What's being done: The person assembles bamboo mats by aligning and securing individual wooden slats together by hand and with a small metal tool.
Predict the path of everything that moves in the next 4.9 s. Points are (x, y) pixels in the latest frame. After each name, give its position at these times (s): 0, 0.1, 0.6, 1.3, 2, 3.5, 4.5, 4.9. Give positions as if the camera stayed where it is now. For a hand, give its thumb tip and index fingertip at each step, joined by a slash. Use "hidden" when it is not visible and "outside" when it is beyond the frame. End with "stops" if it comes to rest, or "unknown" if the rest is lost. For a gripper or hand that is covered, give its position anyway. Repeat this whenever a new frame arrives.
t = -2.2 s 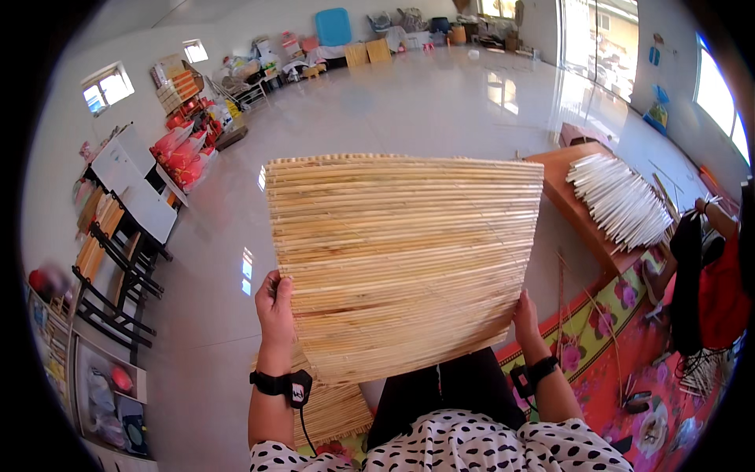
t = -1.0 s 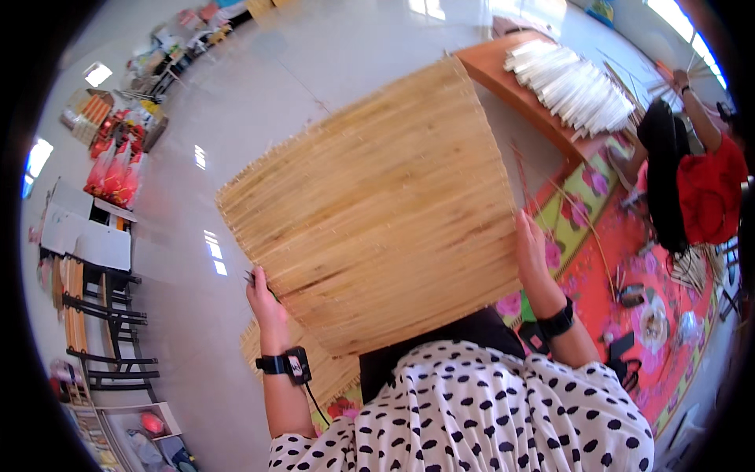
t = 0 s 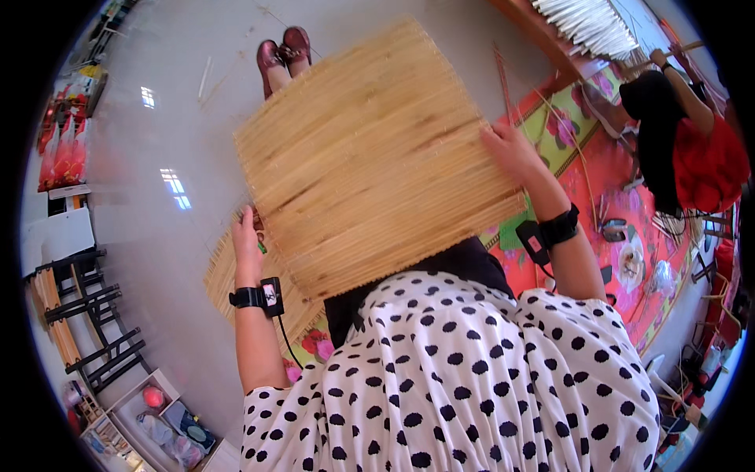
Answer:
trimmed bamboo slat mat: (372, 159) (375, 161) (374, 158) (382, 132) (379, 132) (373, 87) (422, 84) (392, 108)
small green-handled metal snips: (256, 235) (262, 248) hidden hidden hidden (178, 261) (186, 136) (254, 102)
left hand: (246, 206)/(256, 210) (252, 220)/(262, 223) (275, 251)/(283, 246) (255, 245)/(268, 233) (244, 255)/(254, 244) (174, 250)/(186, 229) (194, 131)/(195, 122) (266, 86)/(277, 75)
right hand: (482, 127)/(484, 140) (484, 131)/(484, 141) (486, 164)/(492, 171) (537, 204)/(537, 194) (520, 198)/(518, 187) (552, 220)/(548, 187) (462, 93)/(460, 76) (415, 87)/(417, 93)

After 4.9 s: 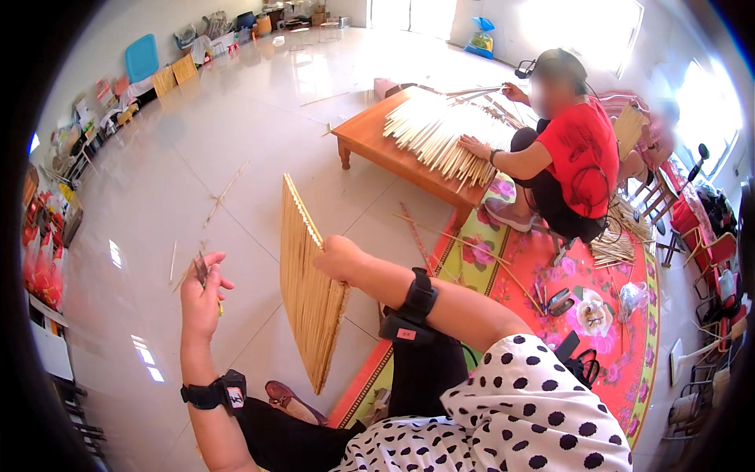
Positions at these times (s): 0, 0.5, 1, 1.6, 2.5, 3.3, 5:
trimmed bamboo slat mat: (309, 281) (285, 269) (279, 263) (270, 267) (260, 266) stops
small green-handled metal snips: (205, 276) (212, 279) (221, 280) (205, 297) (226, 292) (223, 292) hidden
left hand: (213, 264)/(220, 257) (220, 267)/(228, 263) (232, 269)/(238, 260) (215, 286)/(221, 279) (237, 284)/(243, 276) (234, 284)/(240, 275) unknown
right hand: (322, 260)/(326, 265) (295, 262)/(308, 263) (293, 275)/(308, 272) (286, 293)/(295, 283) (280, 296)/(290, 286) stops

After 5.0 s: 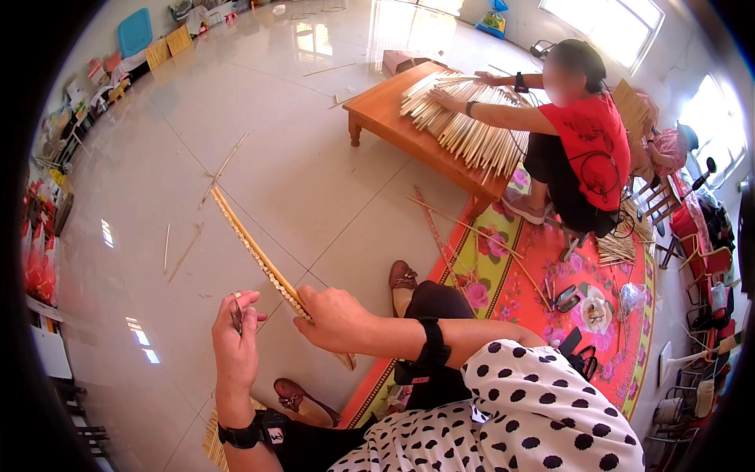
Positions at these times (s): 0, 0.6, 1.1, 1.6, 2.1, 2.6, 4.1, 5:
trimmed bamboo slat mat: (274, 274) (272, 274) (272, 273) (273, 273) (273, 268) (273, 282) (230, 271) (222, 281)
small green-handled metal snips: hidden (238, 317) (235, 316) (233, 316) (233, 312) (235, 285) (170, 233) (140, 270)
right hand: (300, 320)/(309, 303) (301, 319)/(309, 301) (302, 318)/(312, 305) (297, 311)/(311, 299) (296, 311)/(308, 298) (304, 284)/(318, 276) (281, 248)/(283, 249) (271, 277)/(278, 265)

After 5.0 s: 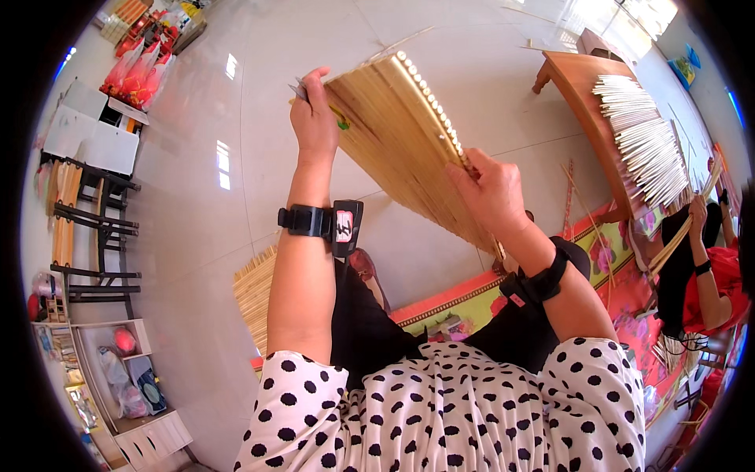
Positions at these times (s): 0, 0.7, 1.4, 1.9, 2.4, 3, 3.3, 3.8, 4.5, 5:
trimmed bamboo slat mat: (405, 147) (460, 148) (461, 110) (403, 149) (439, 133) (476, 135) (500, 130) (490, 130) (460, 155) (475, 157)
small green-handled metal snips: (311, 99) (287, 105) (425, 158) (377, 135) (390, 134) (395, 124) (361, 118) (193, 202) (338, 361) (313, 324)
left hand: (311, 74)/(330, 74) (329, 77)/(342, 84) (431, 176)/(411, 162) (370, 147)/(351, 144) (363, 145)/(347, 141) (370, 134)/(361, 114) (361, 121)/(351, 120) (239, 139)/(245, 140) (346, 362)/(345, 366) (320, 324)/(313, 323)
right hand: (455, 169)/(463, 162) (501, 147)/(515, 131) (475, 142)/(470, 124) (497, 137)/(499, 124) (545, 121)/(526, 132) (561, 135)/(554, 137) (562, 138)/(562, 141) (574, 128)/(572, 131) (555, 127)/(542, 122) (554, 135)/(546, 111)

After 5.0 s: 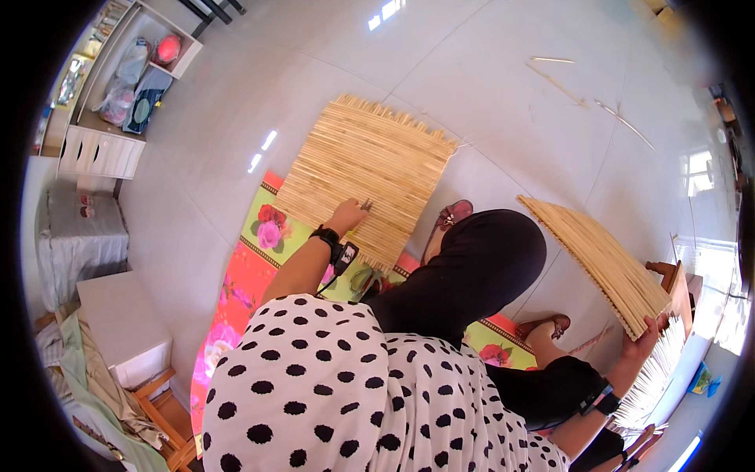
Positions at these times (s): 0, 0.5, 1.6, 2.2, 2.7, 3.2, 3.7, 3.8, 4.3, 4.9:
trimmed bamboo slat mat: (602, 262) (629, 248) (690, 206) (683, 198) (658, 198) (671, 209) (656, 217) (648, 213) (649, 207) (639, 223)
small green-handled metal snips: (365, 206) (381, 226) hidden hidden hidden hidden hidden hidden hidden hidden
left hand: (366, 212)/(357, 203) (511, 100)/(496, 80) (611, 69)/(603, 88) (589, 57)/(579, 70) (593, 76)/(584, 99) (619, 93)/(608, 110) (605, 83)/(597, 107) (604, 81)/(597, 103) (605, 70)/(598, 85) (601, 72)/(590, 85)
right hand: (647, 317)/(656, 300) (643, 322)/(653, 296) (669, 318)/(664, 307) (669, 317)/(666, 304) (663, 313)/(647, 294) (671, 328)/(657, 312) (670, 328)/(663, 306) (670, 326)/(663, 304) (669, 315)/(654, 300) (675, 324)/(662, 302)

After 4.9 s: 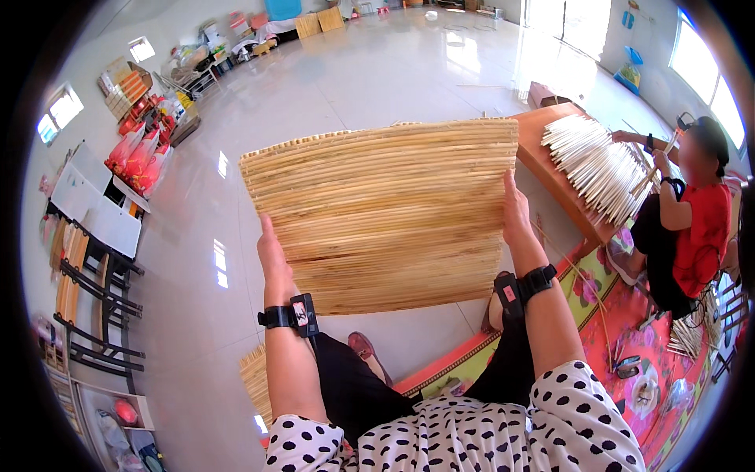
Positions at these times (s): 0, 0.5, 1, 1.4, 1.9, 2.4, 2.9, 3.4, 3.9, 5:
trimmed bamboo slat mat: (386, 215) (387, 214) (390, 218) (390, 228) (402, 208) (376, 204) (358, 165) (369, 158) (372, 157) (365, 164)
left hand: (261, 214)/(280, 214) (256, 216)/(276, 213) (251, 217)/(271, 214) (254, 215)/(275, 213) (278, 219)/(299, 219) (264, 213)/(283, 215) (246, 223)/(260, 220) (246, 226)/(262, 223) (248, 227)/(263, 221) (266, 217)/(290, 202)
right hand: (510, 168)/(491, 180) (507, 168)/(492, 185) (502, 171)/(488, 183) (505, 172)/(494, 180) (525, 169)/(508, 173) (524, 179)/(520, 187) (497, 187)/(505, 194) (507, 179)/(499, 186) (511, 175)/(501, 177) (462, 199)/(459, 187)

